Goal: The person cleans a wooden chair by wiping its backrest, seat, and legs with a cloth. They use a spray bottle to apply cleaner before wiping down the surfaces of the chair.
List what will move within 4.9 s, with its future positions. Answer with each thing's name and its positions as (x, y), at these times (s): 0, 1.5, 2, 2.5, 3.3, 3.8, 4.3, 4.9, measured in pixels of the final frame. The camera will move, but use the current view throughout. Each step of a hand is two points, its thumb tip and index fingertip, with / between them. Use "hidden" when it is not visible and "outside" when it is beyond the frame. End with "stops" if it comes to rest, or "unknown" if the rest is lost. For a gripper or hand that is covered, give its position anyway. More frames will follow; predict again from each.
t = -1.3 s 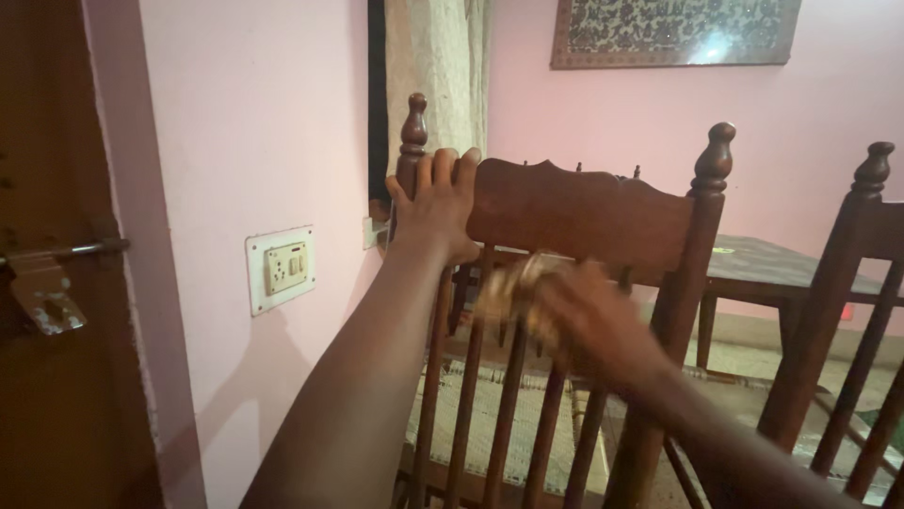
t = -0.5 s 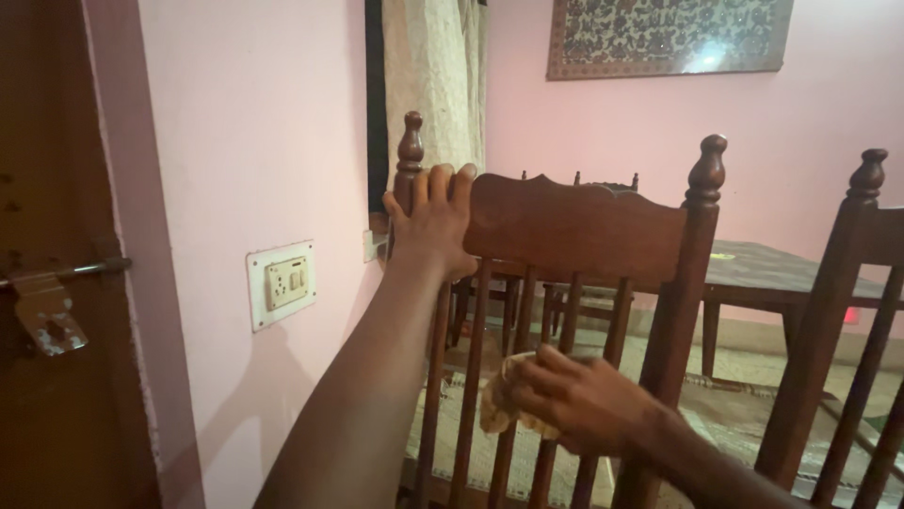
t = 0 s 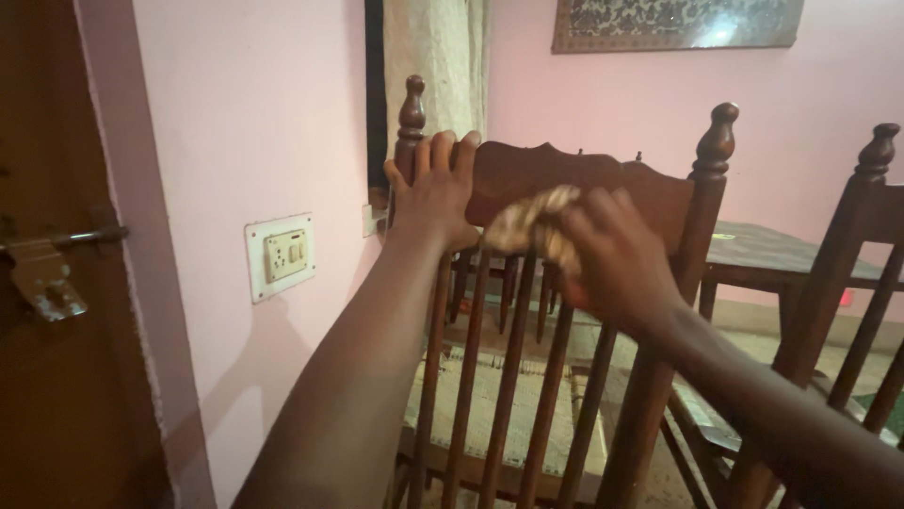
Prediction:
crumpled beige cloth: (537, 226) (534, 279) (564, 187) (535, 190) (530, 203) (558, 158) (577, 176) (653, 126)
right hand: (552, 261)/(539, 226) (557, 306)/(523, 289) (574, 219)/(570, 174) (565, 229)/(550, 180) (556, 229)/(529, 194) (583, 184)/(585, 140) (601, 191)/(594, 159) (646, 164)/(670, 130)

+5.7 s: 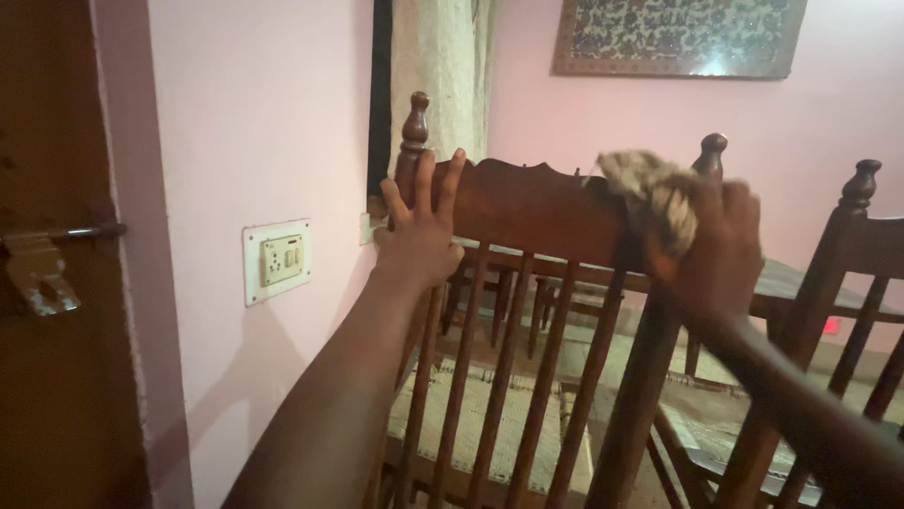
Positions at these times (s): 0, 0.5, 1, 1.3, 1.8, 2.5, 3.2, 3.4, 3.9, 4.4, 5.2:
crumpled beige cloth: (653, 194) (630, 222) (499, 211) (579, 208) (595, 200) (579, 193) (537, 195) (482, 203) (528, 195) (419, 242) (419, 241)
left hand: (452, 252)/(461, 156) (462, 254)/(469, 157) (467, 253)/(470, 153) (460, 250)/(468, 152) (460, 249)/(470, 152) (573, 250)/(512, 153) (553, 210)/(535, 158) (478, 230)/(472, 165) (542, 234)/(552, 174) (430, 265)/(397, 213) (431, 256)/(391, 207)
right hand: (651, 234)/(672, 197) (628, 251)/(646, 219) (516, 251)/(494, 197) (589, 237)/(590, 195) (603, 224)/(602, 176) (566, 212)/(578, 197) (585, 162)/(582, 154) (560, 199)/(577, 192) (567, 192)/(578, 196) (565, 191)/(586, 196) (572, 190)/(591, 195)

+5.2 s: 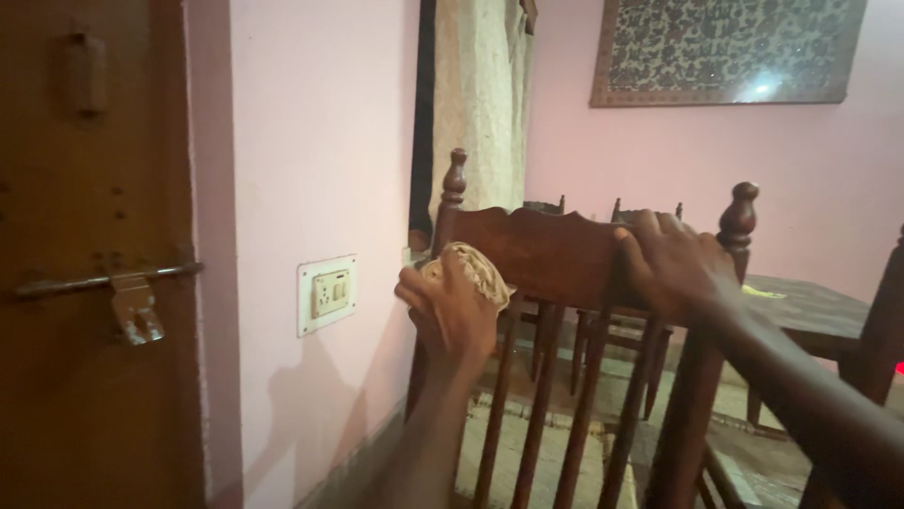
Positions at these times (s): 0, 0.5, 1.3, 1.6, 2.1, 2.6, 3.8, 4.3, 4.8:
crumpled beige cloth: (472, 277) (556, 266) (564, 264) (496, 273) (519, 262) (555, 261) (476, 284) (573, 275) (520, 252)
left hand: (482, 292)/(446, 245) (605, 288)/(588, 249) (587, 286)/(568, 230) (512, 289)/(477, 242) (537, 271)/(520, 225) (560, 286)/(546, 226) (486, 311)/(468, 244) (591, 308)/(582, 249) (534, 267)/(515, 214)

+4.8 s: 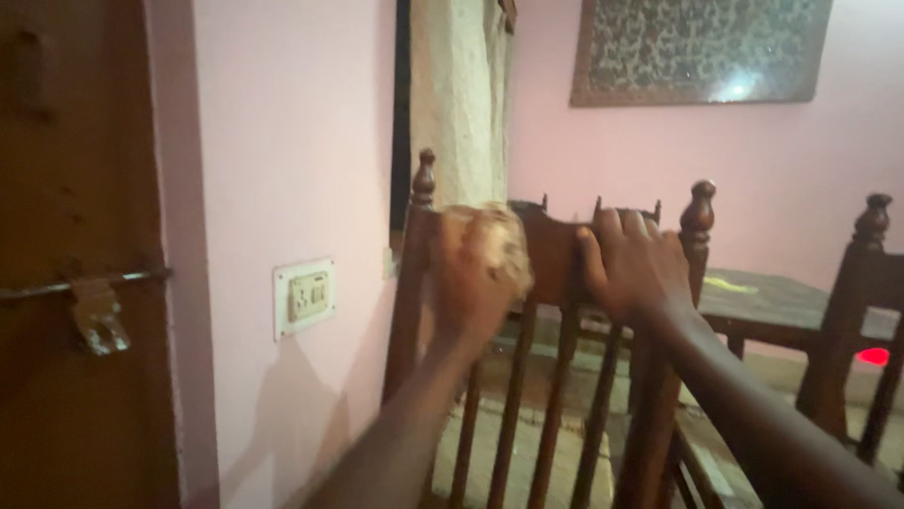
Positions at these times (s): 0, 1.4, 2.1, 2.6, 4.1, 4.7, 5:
crumpled beige cloth: (494, 247) (478, 250) (503, 245) (542, 247) (477, 247) (444, 265) (488, 252)
left hand: (509, 262)/(489, 210) (493, 267)/(458, 211) (513, 271)/(490, 208) (563, 264)/(529, 195) (500, 263)/(441, 214) (460, 283)/(420, 227) (507, 278)/(465, 213)

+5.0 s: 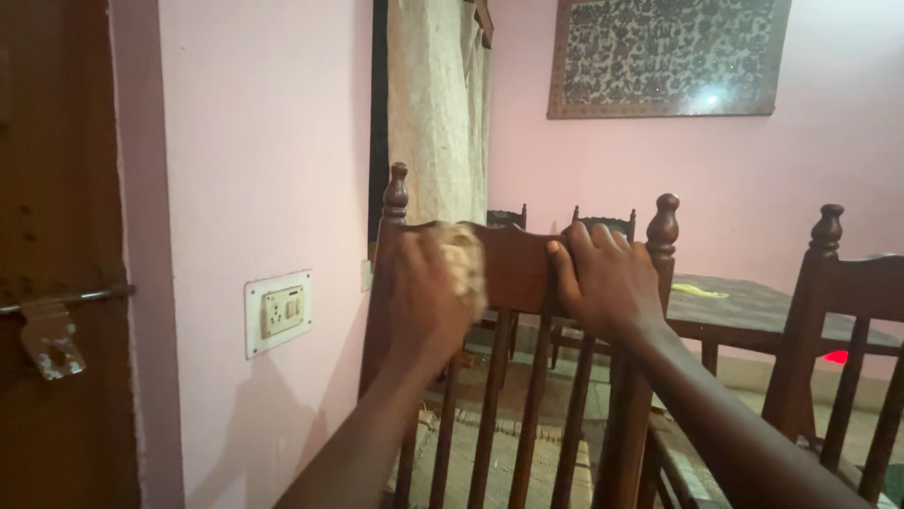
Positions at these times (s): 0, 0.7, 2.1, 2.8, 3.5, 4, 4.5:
crumpled beige cloth: (456, 269) (388, 252) (410, 155) (381, 179) (395, 217) (370, 350) (372, 372)
left hand: (476, 294)/(433, 230) (384, 241)/(373, 234) (408, 138)/(369, 123) (354, 168)/(356, 166) (359, 160)/(378, 188) (344, 317)/(349, 330) (346, 326)/(356, 353)

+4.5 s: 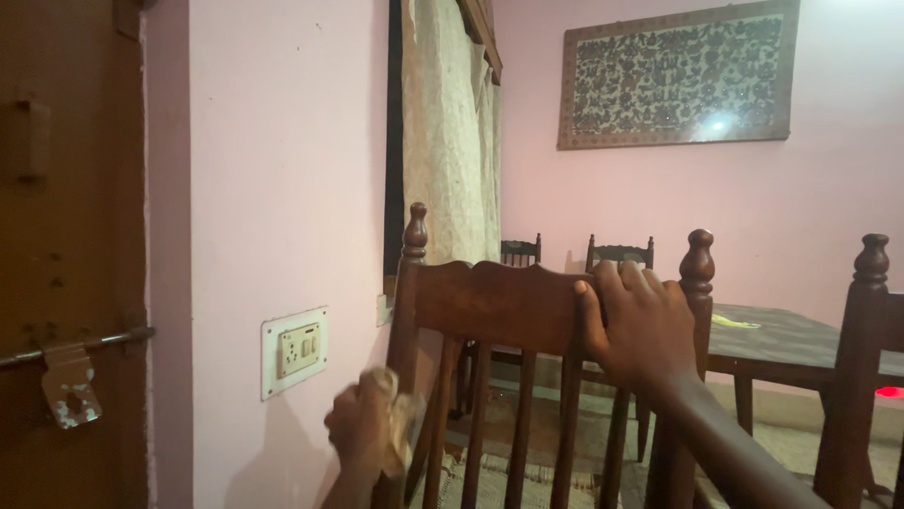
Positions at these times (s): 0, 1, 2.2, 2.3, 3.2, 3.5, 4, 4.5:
crumpled beige cloth: (393, 417) (395, 396) (392, 409) (395, 401) (398, 357) (405, 325) (425, 278) (391, 420)
left hand: (368, 369)/(376, 396) (365, 362)/(378, 369) (374, 367)/(340, 408) (376, 362)/(354, 390) (372, 325)/(380, 341) (361, 270)/(389, 316) (381, 226)/(404, 260) (356, 366)/(377, 401)

